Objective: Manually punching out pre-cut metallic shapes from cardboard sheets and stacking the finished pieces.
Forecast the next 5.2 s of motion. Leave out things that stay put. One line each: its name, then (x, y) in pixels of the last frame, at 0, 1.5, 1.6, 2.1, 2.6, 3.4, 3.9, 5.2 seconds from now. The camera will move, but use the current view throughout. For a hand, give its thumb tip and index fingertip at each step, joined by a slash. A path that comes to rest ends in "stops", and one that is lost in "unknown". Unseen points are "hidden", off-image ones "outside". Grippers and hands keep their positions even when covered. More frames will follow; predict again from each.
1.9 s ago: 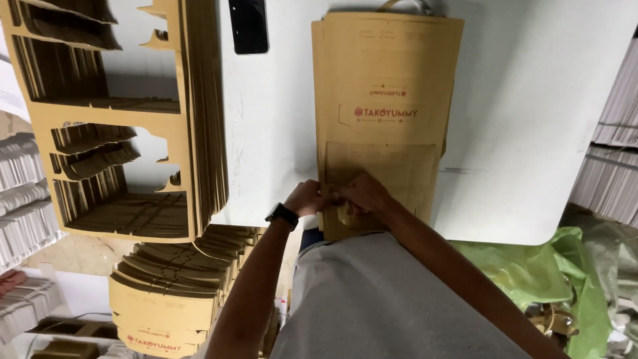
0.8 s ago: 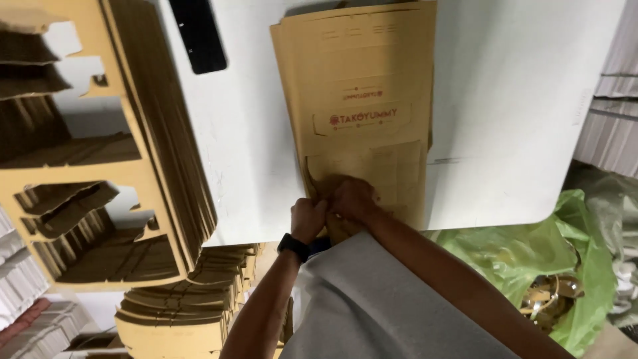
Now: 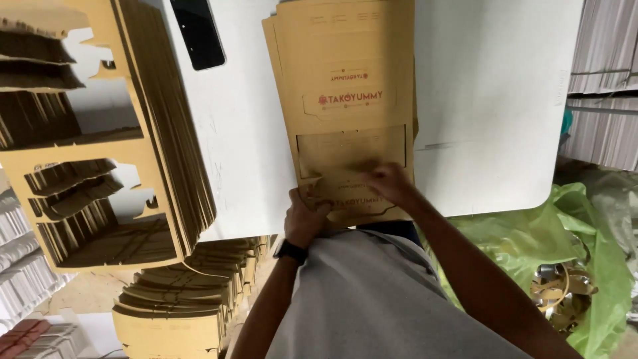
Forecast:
bundle of Takoyummy box blanks: (353, 175) (340, 169) (340, 168) (341, 177) (342, 181) (335, 172) (340, 178) (349, 169)
left hand: (330, 203)/(306, 194) (403, 184)/(370, 130) (400, 185)/(372, 132) (382, 200)/(382, 144) (376, 193)/(380, 145) (391, 172)/(363, 130) (386, 179)/(361, 130) (363, 234)/(373, 213)
right hand: (360, 178)/(373, 186) (392, 184)/(396, 193) (393, 187)/(398, 198) (384, 189)/(379, 198) (386, 190)/(387, 199) (394, 173)/(398, 186) (385, 171)/(397, 186) (413, 151)/(404, 157)

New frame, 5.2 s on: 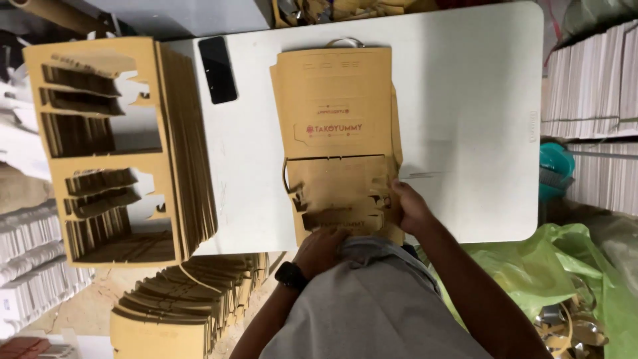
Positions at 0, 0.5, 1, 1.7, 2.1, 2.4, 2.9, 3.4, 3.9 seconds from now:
die-cut brown cardboard sheet bundle: (337, 145) (339, 136) (337, 114) (331, 140) stops
bundle of Takoyummy box blanks: (339, 194) (346, 187) (357, 190) (344, 297) (328, 329) outside (153, 344) outside (145, 356)
left hand: (343, 250)/(353, 231) (362, 192)/(347, 178) (372, 200)/(353, 177) (371, 265)/(353, 220) (329, 326)/(326, 322) outside outside outside outside
right hand: (394, 178)/(388, 184) (357, 206)/(360, 189) (340, 180)/(346, 168) (366, 296)/(355, 287) (339, 320)/(331, 316) outside/(267, 352) (135, 354)/(149, 314) (164, 308)/(161, 296) (328, 259)/(320, 239)

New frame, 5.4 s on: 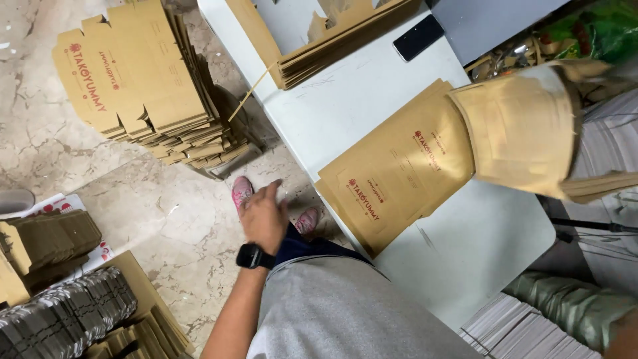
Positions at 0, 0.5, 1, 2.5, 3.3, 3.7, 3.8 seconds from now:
die-cut brown cardboard sheet bundle: (528, 130) (541, 163) (526, 145) (401, 175) (408, 167) stops
left hand: (286, 205)/(279, 186) (411, 244)/(404, 201) (401, 231)/(399, 223) (355, 219)/(342, 214) (328, 181)/(332, 189) (318, 195)/(328, 207) (324, 201)/(332, 213)

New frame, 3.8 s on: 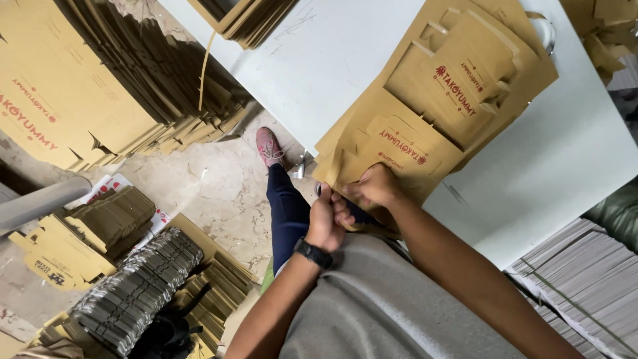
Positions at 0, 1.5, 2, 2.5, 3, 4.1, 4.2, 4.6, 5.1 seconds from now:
die-cut brown cardboard sheet bundle: (427, 115) (423, 118) (414, 122) (418, 124) (429, 124) (423, 124) (427, 124) (429, 122) (425, 128)
left hand: (324, 184)/(333, 199) (390, 213)/(437, 189) (383, 184)/(408, 158) (359, 114)/(345, 110) (375, 119)/(358, 115) (360, 131)/(351, 120) (356, 133)/(349, 119) (348, 139)/(343, 127) (356, 149)/(344, 135)
right hand: (343, 191)/(354, 197) (390, 225)/(370, 231) (400, 231)/(377, 238) (424, 219)/(417, 223) (382, 125)/(381, 146) (376, 127)/(377, 145) (385, 124)/(384, 145) (376, 136)/(377, 160) (364, 139)/(362, 154)

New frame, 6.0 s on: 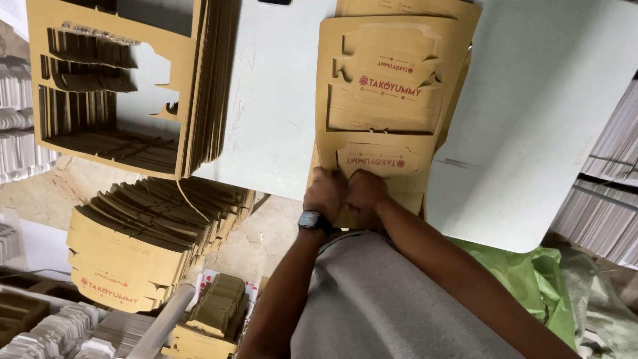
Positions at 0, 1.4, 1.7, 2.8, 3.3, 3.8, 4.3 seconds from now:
die-cut brown cardboard sheet bundle: (381, 133) (380, 134) (377, 135) (377, 141) (378, 135) (382, 133) (372, 117)
left hand: (341, 184)/(325, 177) (344, 175)/(337, 164) (344, 184)/(334, 170) (412, 174)/(357, 137) (415, 170)/(353, 129) (411, 169)/(348, 131) (405, 168)/(347, 146)
right hand: (341, 203)/(347, 207) (339, 165)/(345, 171) (347, 175)/(344, 176) (415, 169)/(418, 175) (416, 163)/(418, 171) (424, 159)/(428, 170) (353, 140)/(366, 127)

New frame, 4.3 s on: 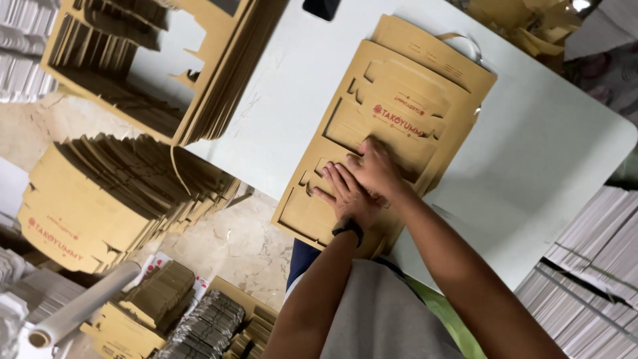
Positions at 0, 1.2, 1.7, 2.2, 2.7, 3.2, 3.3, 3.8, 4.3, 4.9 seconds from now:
die-cut brown cardboard sheet bundle: (369, 145) (372, 155) (369, 175) (370, 161) (367, 160) (360, 164) (361, 161) (356, 160) (357, 161) (361, 163)
left hand: (386, 201)/(339, 164) (395, 200)/(358, 174) (374, 193)/(347, 174) (377, 198)/(342, 162) (388, 215)/(344, 170) (396, 221)/(344, 170) (394, 219)/(344, 169) (385, 209)/(342, 163) (384, 216)/(348, 168) (370, 239)/(368, 179)
right hand: (346, 160)/(361, 153) (339, 175)/(357, 191) (343, 207)/(367, 227) (397, 178)/(408, 170) (383, 219)/(393, 218) (380, 227)/(383, 228) (379, 229)/(382, 230) (374, 225)/(379, 232) (365, 245)/(373, 249) (358, 252)/(362, 261)

